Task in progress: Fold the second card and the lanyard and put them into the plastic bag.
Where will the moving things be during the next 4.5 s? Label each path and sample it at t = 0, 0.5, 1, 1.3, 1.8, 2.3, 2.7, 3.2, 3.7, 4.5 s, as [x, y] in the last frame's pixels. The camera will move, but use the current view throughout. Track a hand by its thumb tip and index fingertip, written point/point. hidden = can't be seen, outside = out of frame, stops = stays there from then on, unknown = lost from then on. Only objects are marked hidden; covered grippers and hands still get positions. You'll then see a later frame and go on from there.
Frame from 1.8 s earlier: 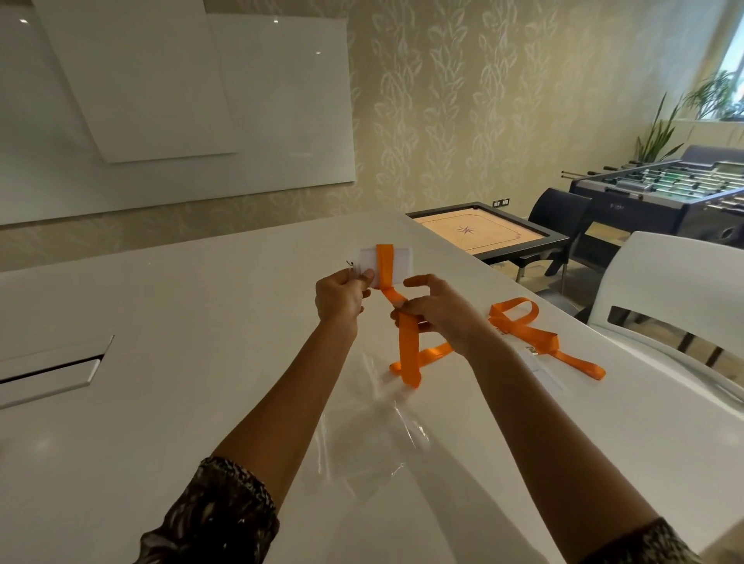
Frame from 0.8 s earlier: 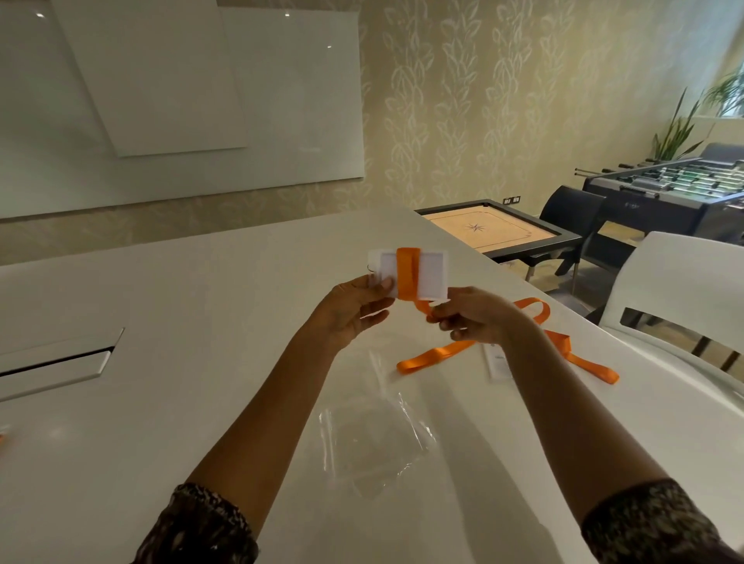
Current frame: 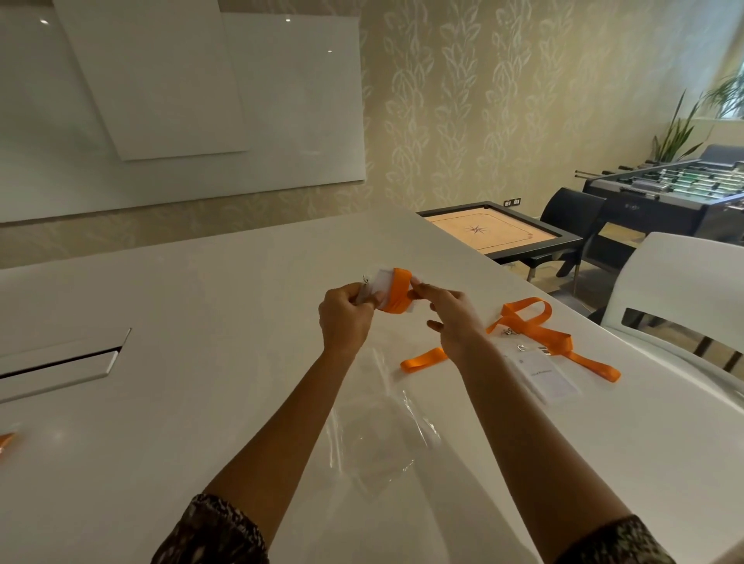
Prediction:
name card with orange lanyard: [392, 291] [392, 307] [383, 333] [393, 330] [424, 330] [406, 328] [408, 323] [409, 318] [393, 326] [392, 305]
small clear plastic bag: [360, 377] [360, 377] [360, 377] [360, 377] [358, 386] [359, 383] [366, 383] [377, 373] [381, 373] [366, 360]
left hand: [381, 292]/[373, 303] [375, 301]/[368, 296] [371, 323]/[366, 316] [377, 314]/[358, 310] [403, 365]/[365, 366] [371, 361]/[368, 363] [377, 343]/[375, 344] [387, 335]/[382, 339] [379, 324]/[377, 332] [372, 315]/[368, 319]
right hand: [415, 278]/[411, 289] [406, 293]/[399, 279] [395, 323]/[394, 312] [403, 326]/[407, 322] [433, 327]/[436, 328] [413, 330]/[419, 339] [414, 323]/[420, 336] [411, 322]/[413, 336] [393, 337]/[394, 344] [401, 312]/[401, 313]

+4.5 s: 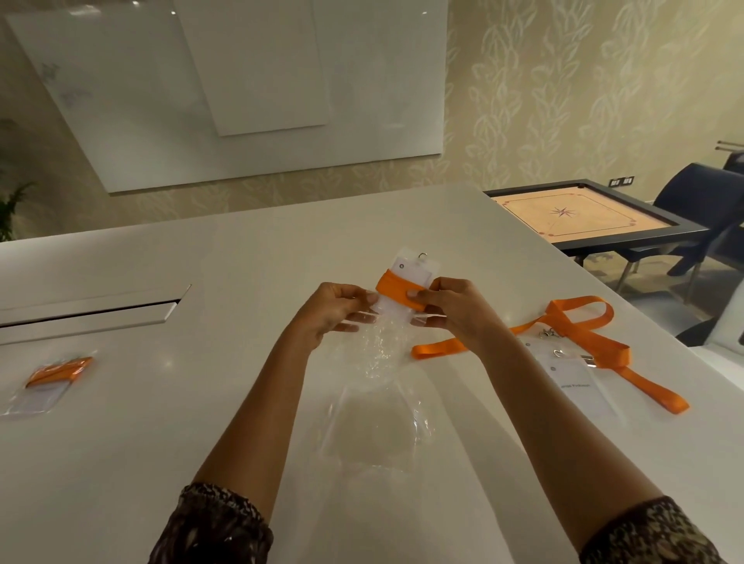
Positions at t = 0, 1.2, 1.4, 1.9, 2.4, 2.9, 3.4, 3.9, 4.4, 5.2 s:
name card with orange lanyard: [403, 287] [408, 281] [411, 277] [407, 277] [401, 285] [398, 281] [391, 299] [391, 309] [386, 316] [392, 325]
small clear plastic bag: [378, 341] [379, 326] [383, 322] [386, 323] [387, 321] [385, 318] [388, 321] [389, 323] [382, 328] [387, 334]
left hand: [378, 296]/[377, 299] [377, 276]/[379, 275] [381, 275]/[365, 276] [381, 279]/[383, 289] [376, 271]/[378, 286] [379, 277]/[358, 261] [386, 280]/[387, 286] [392, 277]/[393, 273] [393, 284]/[395, 278] [399, 286]/[397, 278]
right hand: [410, 295]/[414, 296] [415, 288]/[415, 273] [417, 287]/[420, 274] [411, 286]/[416, 280] [404, 293]/[409, 284] [404, 290]/[406, 286] [407, 283]/[402, 260] [406, 279]/[403, 270] [404, 286]/[396, 276] [407, 288]/[395, 286]

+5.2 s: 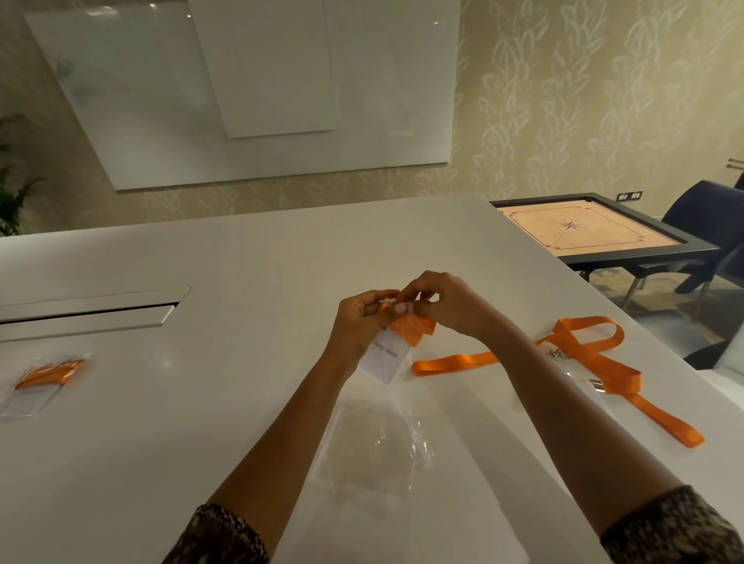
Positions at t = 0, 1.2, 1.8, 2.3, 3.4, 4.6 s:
name card with orange lanyard: [393, 341] [396, 341] [385, 330] [386, 339] [391, 328] [432, 300]
left hand: [401, 300]/[399, 292] [404, 317]/[404, 314] [393, 296]/[393, 296] [393, 303]/[395, 302] [405, 304]/[398, 292] [417, 300]/[415, 293]
right hand: [410, 302]/[397, 300] [411, 305]/[399, 306] [403, 306]/[402, 297] [402, 312]/[403, 310] [418, 317]/[409, 315] [452, 275]/[448, 270]

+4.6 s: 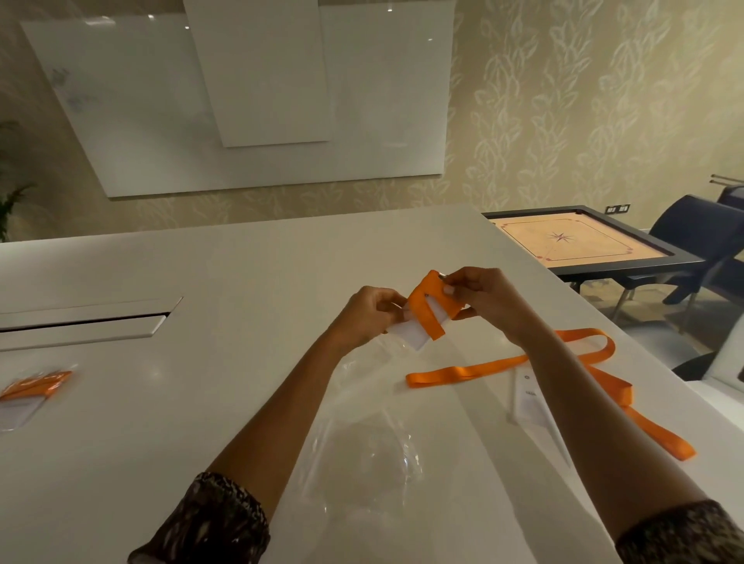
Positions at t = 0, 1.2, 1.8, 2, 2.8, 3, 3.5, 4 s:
name card with orange lanyard: [427, 312] [388, 299] [405, 274] [406, 238] [380, 103] [369, 99] [394, 121] [414, 145]
small clear plastic bag: [372, 352] [354, 363] stops
left hand: [412, 312]/[410, 305] [380, 291]/[387, 292] [395, 269]/[394, 260] [396, 236]/[393, 229] [369, 109]/[367, 104] [357, 105]/[356, 103] [386, 117]/[379, 115] [403, 143]/[392, 140]
right hand: [446, 287]/[442, 282] [464, 289]/[445, 285] [414, 296]/[405, 270] [409, 279]/[399, 262] [456, 246]/[447, 248] [474, 237]/[466, 257] [462, 251]/[454, 262] [404, 222]/[397, 224]

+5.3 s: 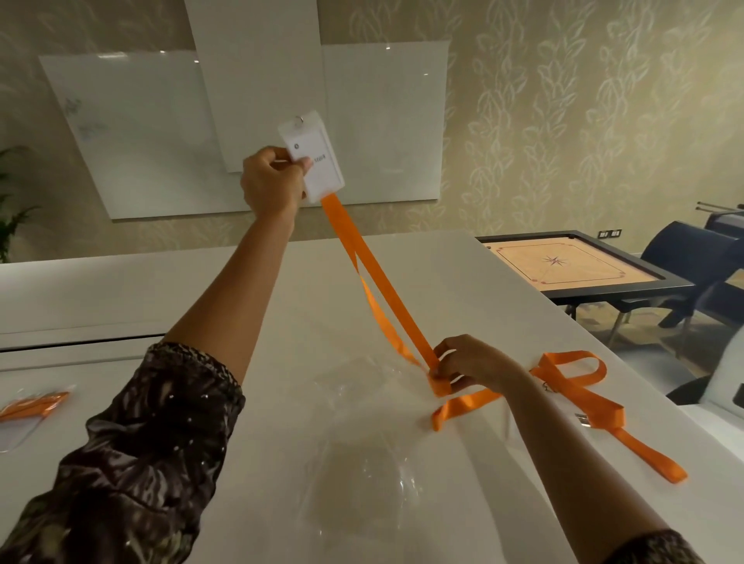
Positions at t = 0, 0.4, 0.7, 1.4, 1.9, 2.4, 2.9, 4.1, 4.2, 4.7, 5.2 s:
name card with orange lanyard: [312, 158] [289, 153] [281, 181] [367, 330] [395, 279] [388, 293] [341, 276] [388, 343] [385, 342] [415, 326] [413, 345]
left hand: [308, 160]/[296, 160] [283, 156]/[273, 156] [278, 181]/[269, 182] [367, 323]/[372, 310] [383, 276]/[401, 272] [370, 282]/[381, 276] [333, 277]/[326, 275] [382, 328]/[379, 319] [380, 326]/[375, 317] [379, 330]/[363, 331] [390, 401]/[353, 353]
right hand: [441, 374]/[431, 360] [456, 358]/[450, 346] [463, 359]/[445, 370] [559, 200]/[542, 187] [472, 309]/[459, 298] [478, 306]/[475, 301] [391, 355]/[386, 357] [401, 300]/[399, 298] [399, 303]/[399, 302] [432, 310]/[436, 320] [433, 335]/[444, 341]

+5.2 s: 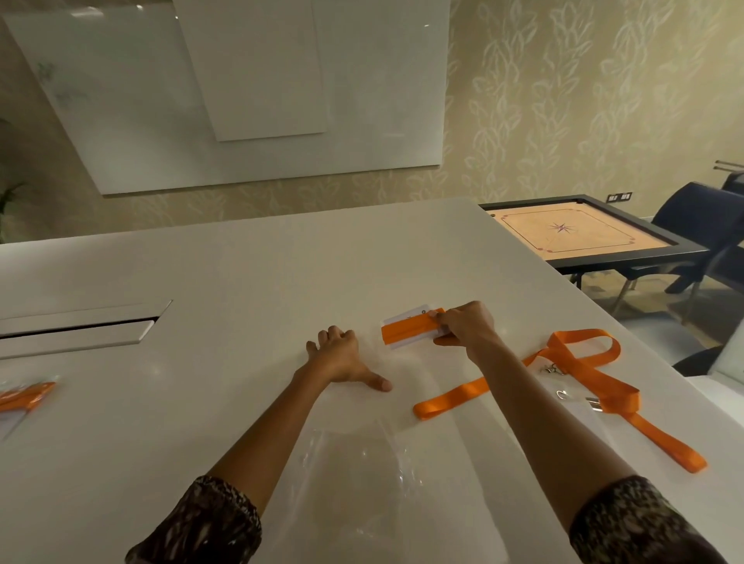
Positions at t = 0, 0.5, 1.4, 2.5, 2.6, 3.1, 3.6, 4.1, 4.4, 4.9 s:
name card with orange lanyard: [413, 327] [401, 328] [379, 349] [381, 354] [380, 354] [370, 357] [351, 355] [306, 359] [246, 377] [114, 402]
small clear plastic bag: [352, 372] [364, 345] [373, 357] [372, 364] [371, 364] [362, 368] [345, 369] [290, 376] [211, 396] [38, 420]
left hand: [389, 387]/[349, 335] [386, 366]/[350, 318] [387, 320]/[381, 320] [375, 313]/[377, 311] [379, 313]/[377, 307] [370, 314]/[369, 315] [342, 312]/[336, 312] [286, 321]/[281, 324] [223, 342]/[219, 343] [70, 378]/[79, 370]
right hand: [434, 315]/[446, 322] [422, 320]/[429, 329] [398, 320]/[400, 307] [388, 321]/[387, 317] [387, 320]/[388, 318] [387, 323]/[387, 326] [382, 312]/[385, 318] [339, 310]/[332, 316] [269, 338]/[271, 340] [144, 361]/[142, 365]

